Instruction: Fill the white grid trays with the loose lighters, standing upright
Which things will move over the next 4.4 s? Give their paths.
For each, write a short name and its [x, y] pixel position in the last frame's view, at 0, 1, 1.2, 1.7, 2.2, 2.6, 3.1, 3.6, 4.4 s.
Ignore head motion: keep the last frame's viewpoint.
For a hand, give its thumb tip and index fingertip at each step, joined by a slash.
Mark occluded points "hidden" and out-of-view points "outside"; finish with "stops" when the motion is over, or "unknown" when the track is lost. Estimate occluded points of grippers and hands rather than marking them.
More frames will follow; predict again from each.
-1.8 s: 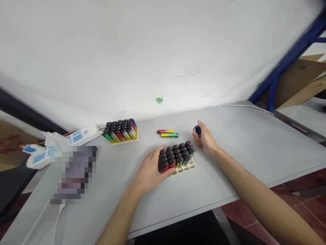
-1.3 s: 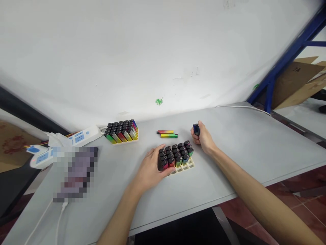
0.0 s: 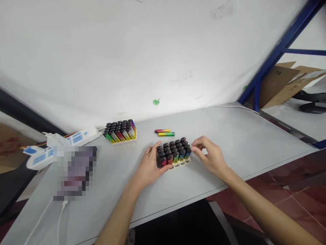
green and yellow lighter: [167, 134] [189, 128] [191, 125] [186, 126] [190, 130] [190, 130] [187, 129] [197, 138] [162, 164]
left hand: [170, 165]/[160, 141] [170, 166]/[161, 142] [170, 166]/[162, 143] [171, 166]/[162, 142] [171, 166]/[162, 143] [171, 166]/[162, 143] [170, 167]/[161, 142] [173, 176]/[159, 140] [171, 171]/[161, 141]
right hand: [191, 147]/[193, 147] [188, 120]/[185, 127] [188, 119]/[187, 122] [186, 120]/[183, 127] [189, 124]/[192, 134] [189, 121]/[191, 135] [187, 121]/[183, 133] [197, 139]/[198, 131] [167, 164]/[163, 157]

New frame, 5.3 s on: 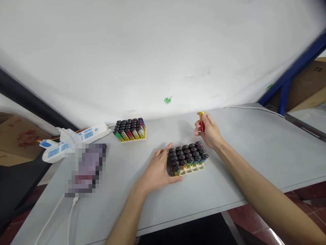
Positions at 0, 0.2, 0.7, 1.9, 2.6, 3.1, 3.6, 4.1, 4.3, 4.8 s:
white grid tray of lighters: [187, 161] [187, 160] [187, 161] [187, 160] [187, 160] [186, 162] [188, 161] [180, 151] [174, 137] [164, 127]
red and yellow lighter: [202, 122] [192, 127] [201, 125] [206, 129] [204, 128] [195, 168] [185, 168] hidden hidden hidden
left hand: [182, 181]/[171, 144] [182, 179]/[172, 144] [182, 179]/[172, 144] [181, 179]/[173, 146] [180, 178]/[171, 145] [183, 181]/[173, 145] [184, 178]/[169, 140] [175, 162]/[163, 134] [168, 147]/[156, 128] [159, 139]/[158, 141]
right hand: [202, 114]/[196, 116] [190, 127]/[188, 127] [201, 118]/[196, 120] [205, 119]/[207, 133] [204, 120]/[198, 127] [200, 173]/[199, 162] [187, 174]/[184, 168] [187, 151]/[191, 132] [178, 145]/[181, 122] [168, 131]/[172, 113]

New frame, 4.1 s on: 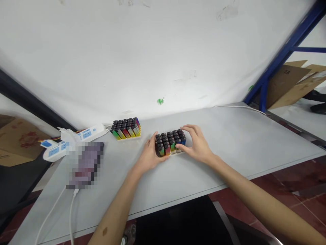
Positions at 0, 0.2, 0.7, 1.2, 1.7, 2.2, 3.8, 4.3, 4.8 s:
white grid tray of lighters: [171, 145] [167, 134] [158, 126] [157, 125] [157, 125] [157, 125] [162, 137] [165, 135] [169, 136]
left hand: [168, 156]/[156, 132] [162, 144]/[151, 127] [153, 136]/[153, 139] [163, 145]/[164, 143] [163, 145]/[163, 143] [161, 141]/[161, 143] unknown
right hand: [177, 145]/[181, 128] [171, 141]/[173, 120] [162, 129]/[166, 112] [176, 136]/[174, 133] [175, 138]/[174, 133] [174, 137]/[173, 132] [147, 136]/[154, 120] [147, 127]/[159, 122] unknown

